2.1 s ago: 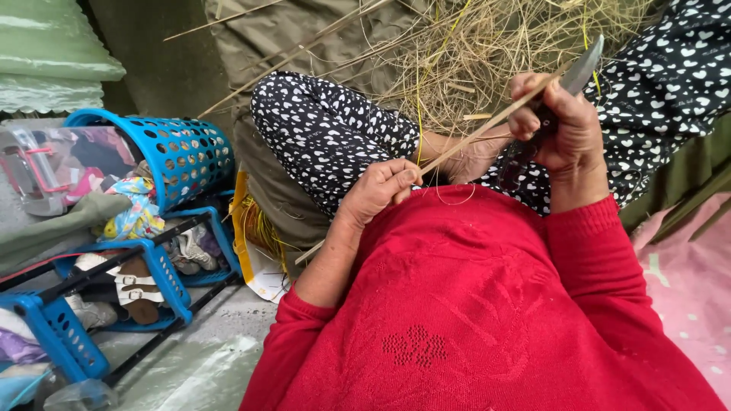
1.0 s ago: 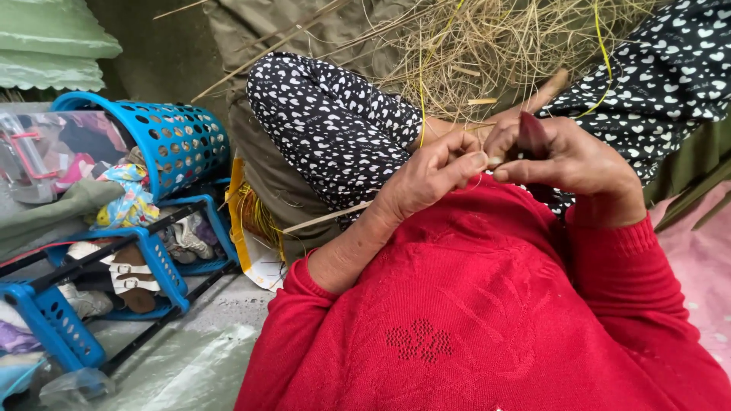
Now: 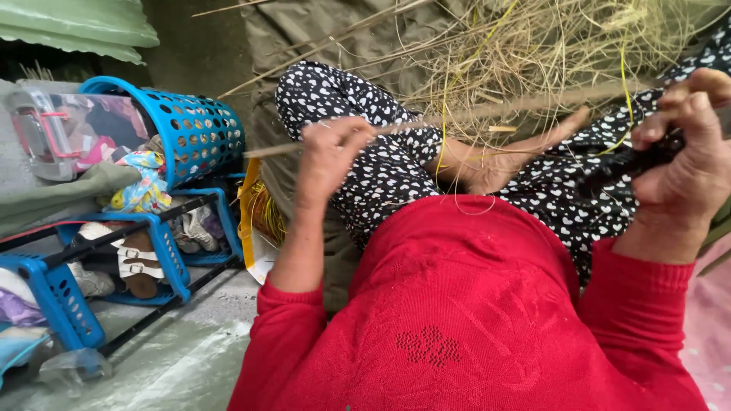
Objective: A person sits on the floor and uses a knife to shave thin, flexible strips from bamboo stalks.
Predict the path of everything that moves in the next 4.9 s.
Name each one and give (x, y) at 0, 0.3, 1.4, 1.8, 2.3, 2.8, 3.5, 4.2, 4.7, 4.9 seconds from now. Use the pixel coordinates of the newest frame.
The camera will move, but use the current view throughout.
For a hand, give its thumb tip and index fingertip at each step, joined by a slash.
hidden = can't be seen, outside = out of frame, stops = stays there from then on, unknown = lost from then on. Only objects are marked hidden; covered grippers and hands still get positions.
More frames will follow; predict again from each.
black-handled knife: (657, 154) (667, 175) outside outside (546, 184) (578, 162) (676, 170) (485, 162) (477, 174) (512, 150)
thin bamboo strip: (457, 116) outside (260, 38) stops
thin bamboo strip: hidden hidden outside outside (549, 60) (521, 58) (419, 25) (508, 47) (510, 83) (506, 107)
flat bamboo strip: hidden hidden outside outside (564, 83) (546, 81) (640, 124) stops
left hand: (368, 132)/(372, 128) outside (371, 10)/outside (472, 78)/(479, 62) (553, 121)/(550, 73) (533, 106)/(534, 64) (413, 60)/(425, 48) (441, 123)/(454, 122) (421, 176)/(438, 173) (399, 208)/(415, 206)
right hand: (694, 97)/(710, 76) (685, 130)/(690, 115) outside outside (542, 176)/(544, 170) (545, 160)/(545, 150) (657, 162)/(670, 155) (477, 126)/(463, 91) (468, 153)/(451, 144) (510, 125)/(494, 120)

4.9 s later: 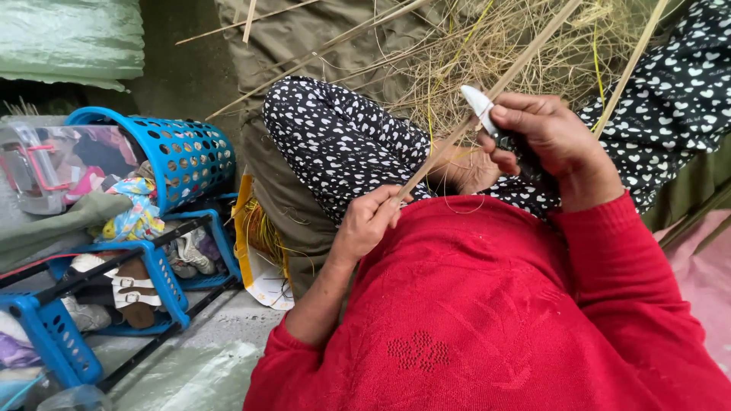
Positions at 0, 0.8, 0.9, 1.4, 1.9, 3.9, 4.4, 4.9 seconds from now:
black-handled knife: (503, 135) (467, 173) (449, 185) (459, 160) (522, 106) hidden (452, 182) (497, 119)
thin bamboo strip: (493, 94) (450, 75) (468, 71) (473, 85) (462, 123) (405, 110) (462, 79) (464, 105)
left hand: (395, 201)/(411, 199) (396, 181)/(407, 179) (411, 171)/(415, 167) (402, 188)/(406, 167) (380, 221)/(381, 202) (356, 230)/(360, 218) (410, 175)/(418, 164) (394, 208)/(400, 190)
right hand: (499, 110)/(483, 106) (452, 146)/(436, 126) (430, 159)/(413, 144) (447, 137)/(440, 144) (510, 70)/(493, 68) unknown

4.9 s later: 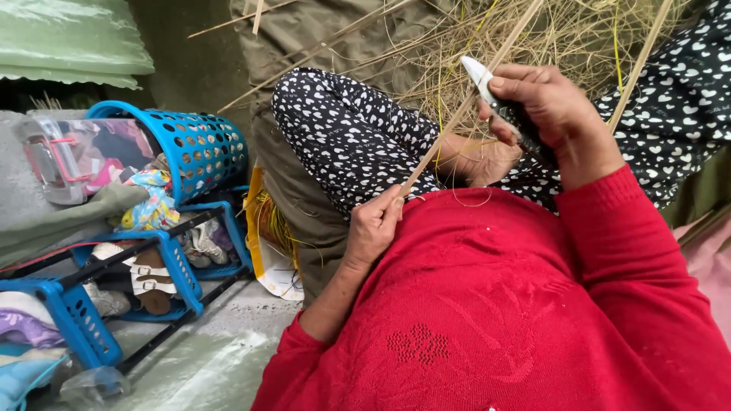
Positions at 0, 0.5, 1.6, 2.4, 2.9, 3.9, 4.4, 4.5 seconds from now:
black-handled knife: (506, 111) (628, 48) (537, 109) (478, 157) (551, 97) (519, 119) (702, 58) (672, 74)
thin bamboo strip: (472, 97) (447, 114) (481, 110) (491, 81) (481, 108) (483, 103) (263, 122) (189, 193)
left hand: (400, 203)/(405, 185) (370, 227)/(379, 215) (386, 215)/(400, 196) (405, 188)/(413, 158) (386, 210)/(391, 185) (399, 208)/(409, 184) (268, 196)/(276, 183) (197, 192)/(203, 189)
right hand: (494, 82)/(476, 77) outside (530, 76)/(521, 80) (458, 135)/(448, 142) (538, 56)/(522, 59) (503, 96)/(491, 90) outside/(716, 2) outside

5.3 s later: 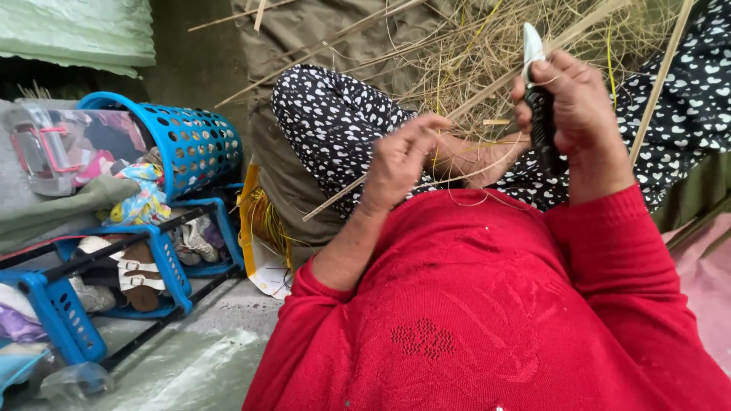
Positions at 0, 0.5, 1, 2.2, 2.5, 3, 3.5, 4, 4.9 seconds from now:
black-handled knife: (539, 103) (476, 155) (515, 118) (498, 127) (481, 139) (492, 126) (621, 66) (521, 143) (488, 128)
thin bamboo strip: (463, 110) (462, 108) (465, 116) (457, 119) (444, 123) (444, 123) (362, 141) (301, 98) (438, 132)
left hand: (440, 139)/(450, 126) (432, 145)/(442, 144) (402, 185)/(414, 185) (397, 183)/(401, 180) (398, 175)/(400, 176) (392, 184)/(395, 183) (310, 201)/(317, 198) (312, 93)/(307, 87) (418, 154)/(428, 147)
right hand: (538, 63)/(535, 68) (460, 129)/(455, 133) (500, 88)/(491, 89) (487, 96)/(481, 103) (465, 110)/(460, 110) (480, 96)/(474, 99) outside (513, 115)/(494, 95) (479, 100)/(466, 91)

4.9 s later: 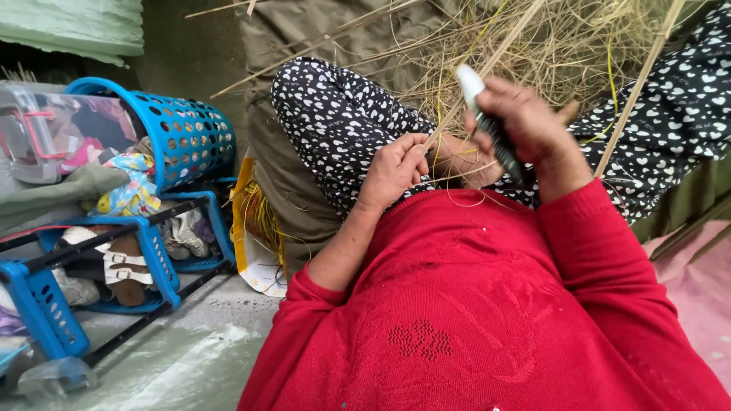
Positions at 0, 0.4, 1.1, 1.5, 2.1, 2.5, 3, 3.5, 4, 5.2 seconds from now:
black-handled knife: (491, 126) (470, 153) (515, 108) (501, 138) (478, 145) (540, 91) (473, 158) (508, 120) (492, 132) (484, 176)
thin bamboo strip: (440, 128) (440, 132) (409, 169) (391, 165) (423, 152) (423, 158) (420, 159) (415, 173) (394, 185) (389, 197)
left hand: (419, 150)/(429, 143) (425, 146)/(436, 140) (376, 202)/(386, 196) (384, 185)/(395, 174) (413, 168)/(420, 148) (395, 191)/(403, 169) (412, 175)/(421, 160) (401, 194)/(406, 177) (418, 162)/(430, 147) (452, 160)/(449, 172)
right hand: (484, 97)/(471, 87) (460, 131)/(443, 123) (504, 82)/(489, 82) (486, 112)/(463, 99) (471, 114)/(464, 118) (532, 49)/(520, 53) (459, 127)/(443, 128) (499, 88)/(490, 86) (483, 109)/(468, 100) (470, 154)/(446, 128)

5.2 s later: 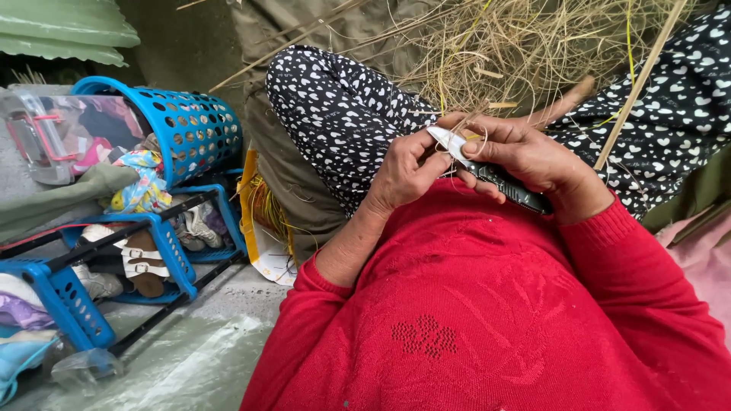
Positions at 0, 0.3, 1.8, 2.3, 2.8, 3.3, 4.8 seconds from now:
black-handled knife: (485, 169) (486, 173) (486, 159) (489, 158) (559, 116) (487, 156) (493, 152)
thin bamboo strip: (386, 194) (384, 200) (395, 187) (397, 183) (393, 185) (399, 182) (401, 182)
left hand: (450, 154)/(447, 165) (464, 168)/(457, 163) (471, 140)/(472, 151) (473, 135)/(469, 148) (451, 135)/(453, 132) (473, 136)/(473, 144) (479, 130)/(474, 143)
right hand: (470, 146)/(443, 119) (471, 154)/(443, 129) (474, 131)/(458, 102) (479, 132)/(464, 101) (553, 79)/(543, 40) (477, 129)/(462, 99) (486, 130)/(470, 103)

